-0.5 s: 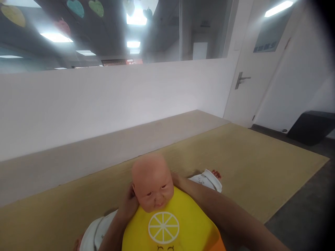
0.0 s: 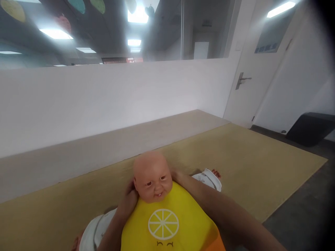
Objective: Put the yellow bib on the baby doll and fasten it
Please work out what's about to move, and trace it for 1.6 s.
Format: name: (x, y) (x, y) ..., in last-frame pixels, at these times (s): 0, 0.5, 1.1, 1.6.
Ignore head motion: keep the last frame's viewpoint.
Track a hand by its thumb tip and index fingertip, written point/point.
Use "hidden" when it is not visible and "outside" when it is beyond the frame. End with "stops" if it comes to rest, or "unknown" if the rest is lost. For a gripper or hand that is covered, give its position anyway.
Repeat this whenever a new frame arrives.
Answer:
yellow bib with orange pocket: (165, 236) (159, 225) stops
baby doll in white pajamas: (158, 218) (157, 221) (156, 224) (157, 227)
left hand: (144, 188)/(146, 177) (137, 177)/(132, 168) unknown

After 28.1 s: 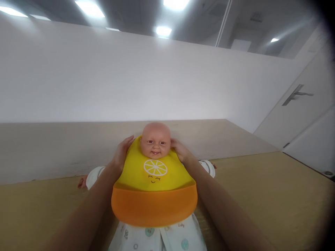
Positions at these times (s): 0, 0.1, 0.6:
left hand: (138, 138)/(147, 140) (138, 138)/(148, 140) (144, 146)/(147, 149)

